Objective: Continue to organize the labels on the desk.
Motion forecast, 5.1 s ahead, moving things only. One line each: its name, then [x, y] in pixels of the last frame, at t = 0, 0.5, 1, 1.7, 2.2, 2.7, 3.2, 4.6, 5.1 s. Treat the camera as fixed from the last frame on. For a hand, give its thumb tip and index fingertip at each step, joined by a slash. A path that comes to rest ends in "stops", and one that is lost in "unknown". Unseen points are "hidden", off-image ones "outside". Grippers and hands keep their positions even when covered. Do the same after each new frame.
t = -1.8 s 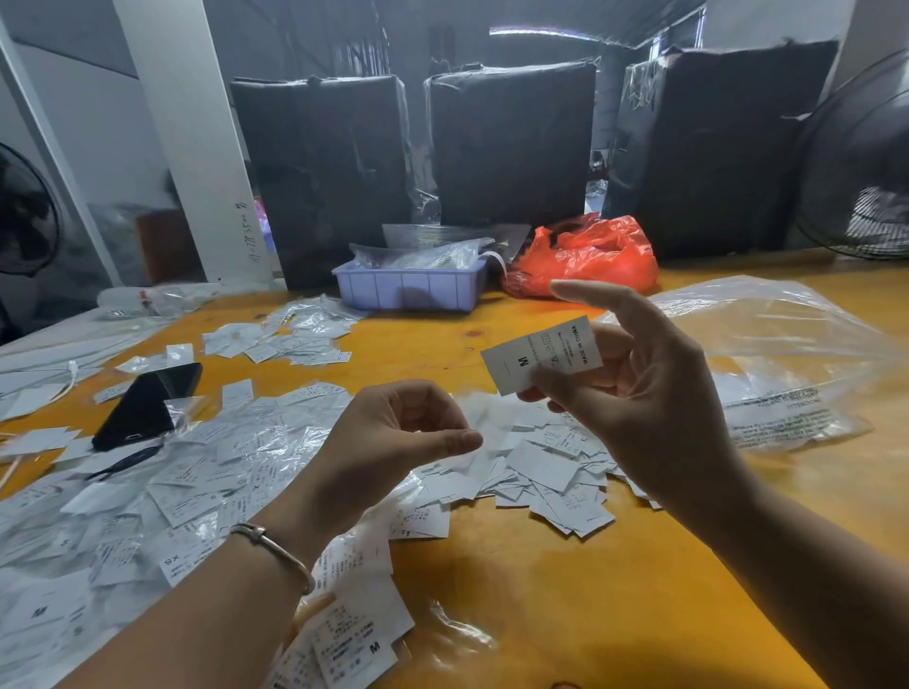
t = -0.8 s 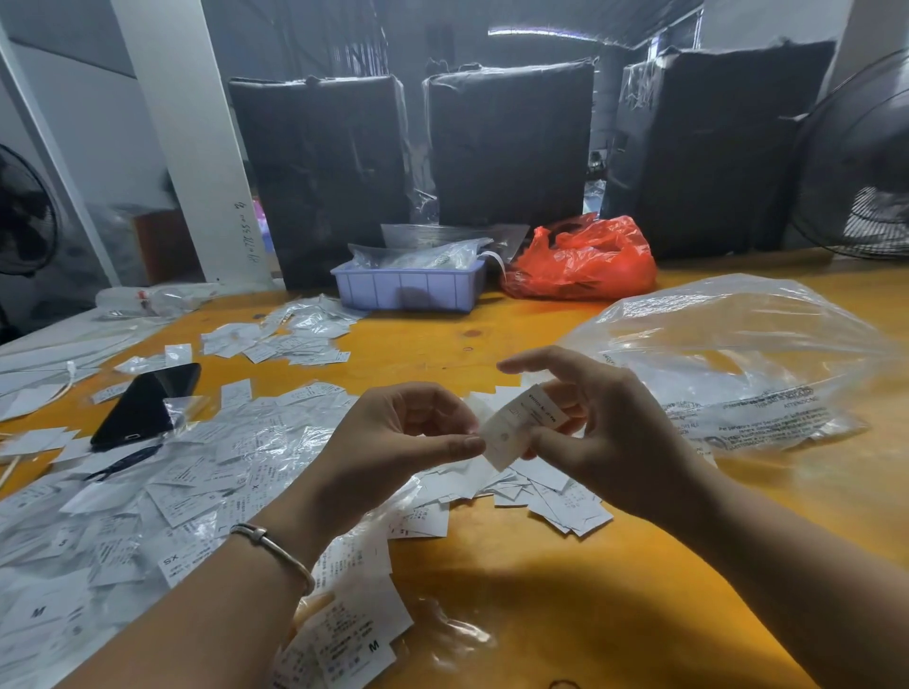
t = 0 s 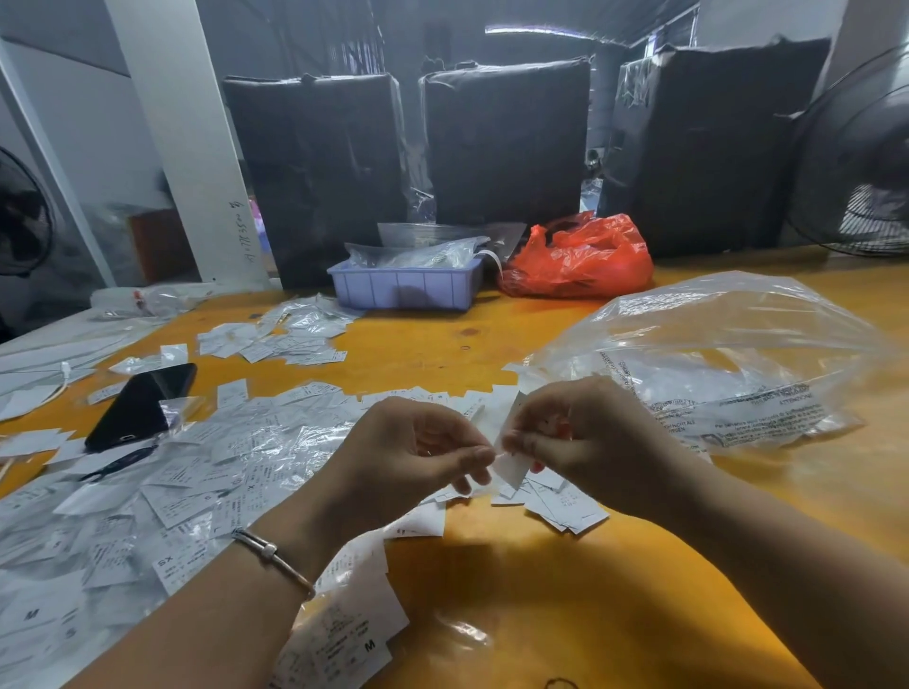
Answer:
white size M label: [517, 452] [527, 376] [530, 388] [513, 439] [523, 428] [548, 351] [524, 378] [522, 422] [493, 426]
left hand: [495, 458]/[489, 458] [486, 447]/[489, 443] [486, 449]/[490, 448] [493, 443]/[493, 446] [508, 466]/[502, 430] [484, 447]/[486, 428] [485, 444]/[490, 431] stops
right hand: [499, 435]/[501, 440] [524, 377]/[526, 344] [525, 386]/[517, 365] [495, 421]/[501, 428] [491, 445]/[506, 446] [557, 358]/[534, 326] [522, 379]/[522, 337] [532, 417]/[521, 411] [525, 402]/[519, 387]

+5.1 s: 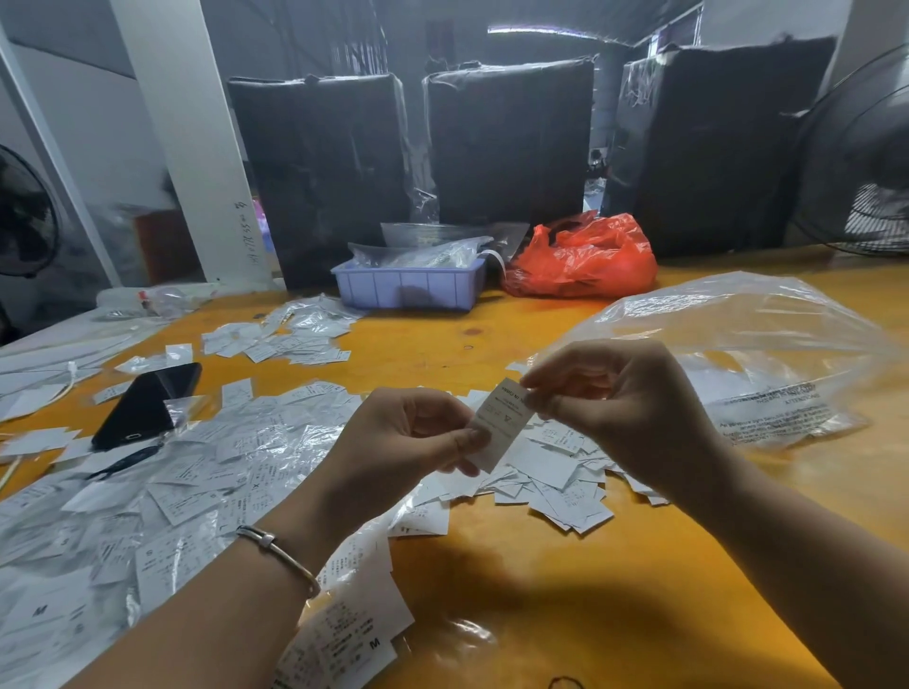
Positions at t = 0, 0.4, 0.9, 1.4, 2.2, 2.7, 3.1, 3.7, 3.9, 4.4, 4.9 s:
white size M label: [497, 425] [470, 452] hidden hidden hidden hidden hidden hidden hidden hidden hidden
small clear plastic pouch: [484, 440] [470, 452] [428, 423] hidden hidden hidden hidden hidden hidden hidden hidden
white printed label: [541, 463] [541, 463] [534, 459] [539, 450] [532, 454] [532, 408] [486, 417] [488, 442] [488, 438] [482, 433] [482, 431]
left hand: [487, 437]/[489, 433] [486, 434]/[491, 432] [419, 416]/[441, 425] [379, 454]/[413, 466] [453, 453]/[478, 453] [490, 434]/[492, 421] [489, 427]/[480, 429] [469, 451]/[480, 447] [474, 445]/[480, 448] [469, 437]/[481, 441] [470, 436]/[479, 436]
right hand: [529, 402]/[523, 386] [510, 420]/[497, 414] [526, 474]/[548, 437] [540, 448]/[549, 441] [516, 469]/[527, 431] [544, 403]/[540, 412] [518, 434]/[522, 436] [654, 393]/[656, 401] [658, 395]/[657, 404] [650, 388]/[656, 398] [681, 340]/[672, 333]

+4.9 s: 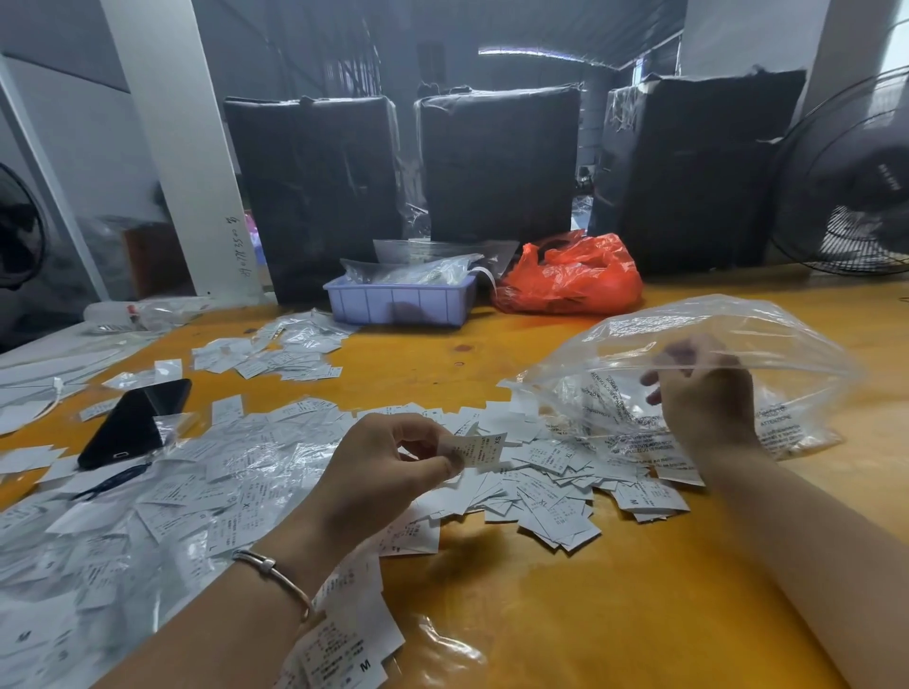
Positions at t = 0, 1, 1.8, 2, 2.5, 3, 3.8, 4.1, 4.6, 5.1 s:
white printed label: [472, 450] [483, 452] [493, 422] [490, 423] [490, 440] [498, 430] [518, 406] [499, 433] [500, 417] [546, 389]
small clear plastic pouch: hidden [501, 452] [486, 469] [487, 475] [488, 474] [488, 468] [490, 444] [489, 474] [488, 482] [479, 468]
left hand: [461, 454]/[468, 455] [475, 466]/[477, 461] [494, 503]/[489, 483] [490, 496]/[502, 451] [485, 480]/[489, 425] [485, 484]/[482, 454] [483, 469]/[468, 475] [504, 492]/[491, 493] [490, 468]/[473, 469] [484, 463]/[475, 452]
right hand: [663, 360]/[655, 353] [491, 465]/[494, 462] [483, 458]/[470, 460] [478, 490]/[468, 476] [493, 470]/[487, 482] [497, 468]/[494, 467] [517, 432]/[511, 436] [495, 464]/[495, 460] [492, 449]/[497, 456] [530, 412]/[541, 368]

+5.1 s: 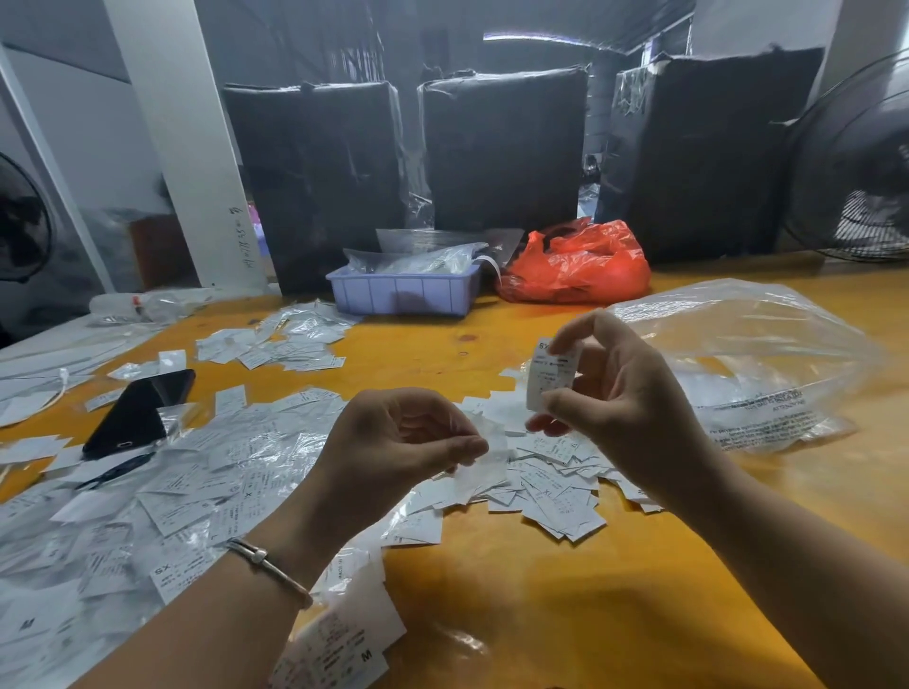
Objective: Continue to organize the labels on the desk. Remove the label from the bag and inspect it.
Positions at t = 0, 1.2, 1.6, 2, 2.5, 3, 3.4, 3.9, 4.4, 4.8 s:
white printed label: [551, 376] [528, 399] [507, 413] [544, 328] [518, 390] [522, 427] [504, 449] [476, 482] hidden hidden
small clear plastic pouch: [481, 457] [483, 457] [489, 468] [489, 449] [494, 450] [500, 474] [497, 473] [475, 483] hidden hidden
left hand: [487, 453]/[478, 441] [481, 443]/[485, 436] [487, 444]/[488, 443] [492, 461]/[486, 455] [496, 465]/[492, 458] [495, 469]/[493, 464] [497, 459]/[491, 466] [494, 457]/[485, 461] [363, 421]/[382, 433] [373, 435]/[397, 423]
right hand: [535, 401]/[546, 355] [521, 381]/[510, 345] [492, 440]/[505, 437] [552, 358]/[545, 286] [530, 373]/[513, 356] [532, 401]/[505, 389] [513, 426]/[507, 410] [503, 451]/[485, 452] [652, 401]/[665, 381] [659, 383]/[658, 396]

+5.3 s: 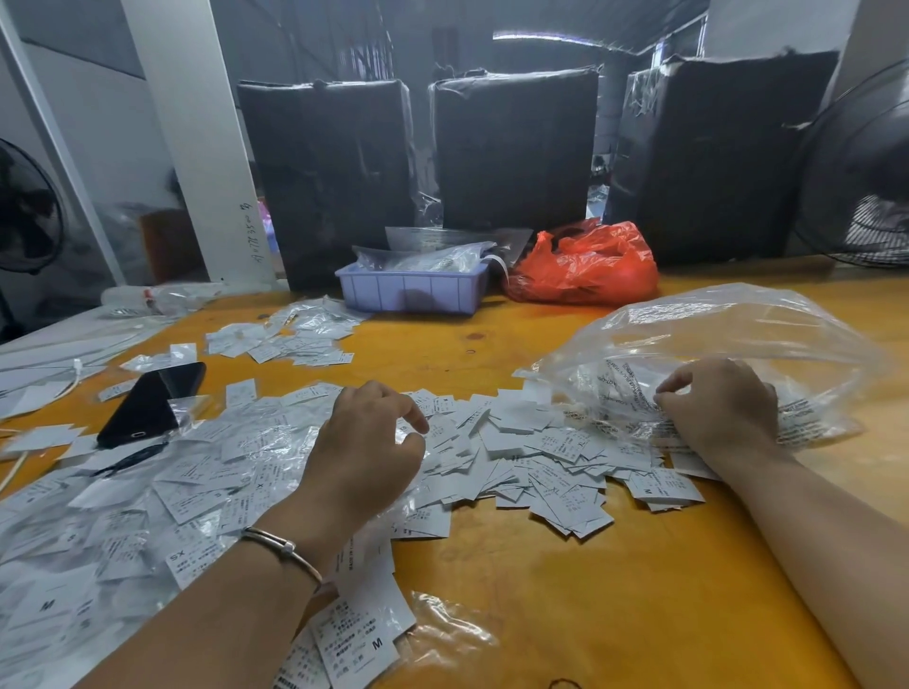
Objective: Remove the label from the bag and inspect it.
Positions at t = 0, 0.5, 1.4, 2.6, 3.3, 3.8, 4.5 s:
white size XXL label: hidden hidden [520, 450] [509, 447] [526, 362] [530, 405] [488, 453]
small clear plastic pouch: hidden [518, 416] [446, 394] [499, 461] [504, 452] [507, 467] [487, 458]
left hand: [411, 425]/[428, 420] [494, 429]/[489, 402] [457, 406]/[443, 420] [504, 454]/[491, 453] [499, 457]/[489, 454] [501, 459]/[497, 465] [496, 455]/[487, 462]
right hand: [667, 389]/[661, 396] [548, 402]/[544, 402] [503, 457]/[493, 420] [499, 422]/[503, 429] [535, 381]/[550, 292] [548, 400]/[522, 352] [523, 413]/[505, 408]

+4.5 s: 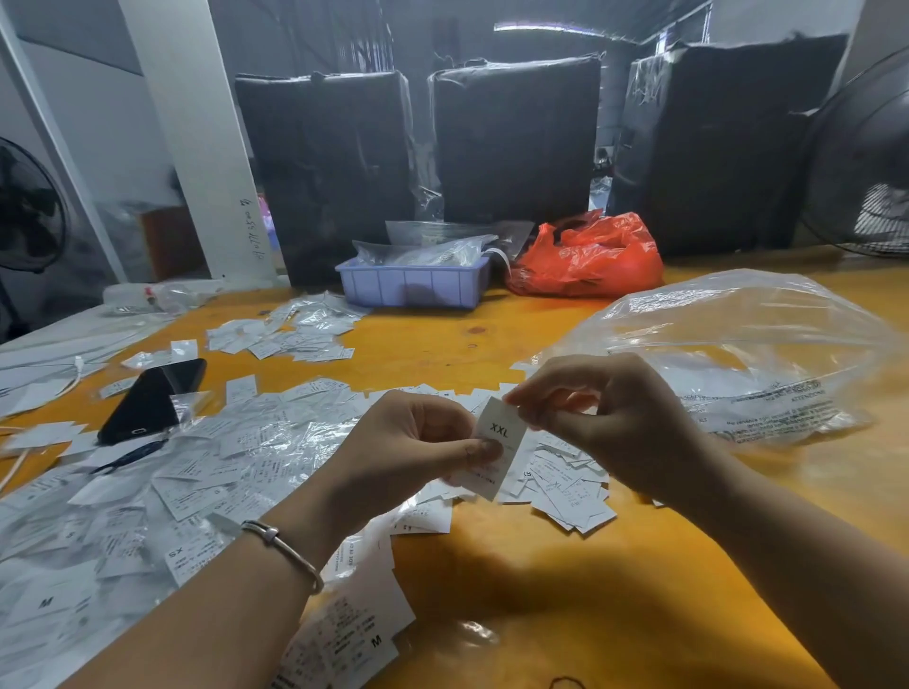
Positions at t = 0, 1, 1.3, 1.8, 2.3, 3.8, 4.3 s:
white size XXL label: [489, 448] [418, 436] hidden hidden hidden hidden hidden
small clear plastic pouch: [487, 452] [418, 436] [411, 445] hidden hidden hidden hidden
left hand: [496, 449]/[488, 456] [419, 404]/[444, 405] [375, 448]/[387, 466] [406, 436]/[440, 443] [425, 436]/[452, 447] [431, 439]/[457, 449] [444, 432]/[465, 424]
right hand: [524, 406]/[505, 401] [671, 371]/[667, 368] [652, 387]/[665, 388] [670, 368]/[668, 374] [663, 393]/[656, 390] [671, 378]/[668, 386] [584, 373]/[610, 400]

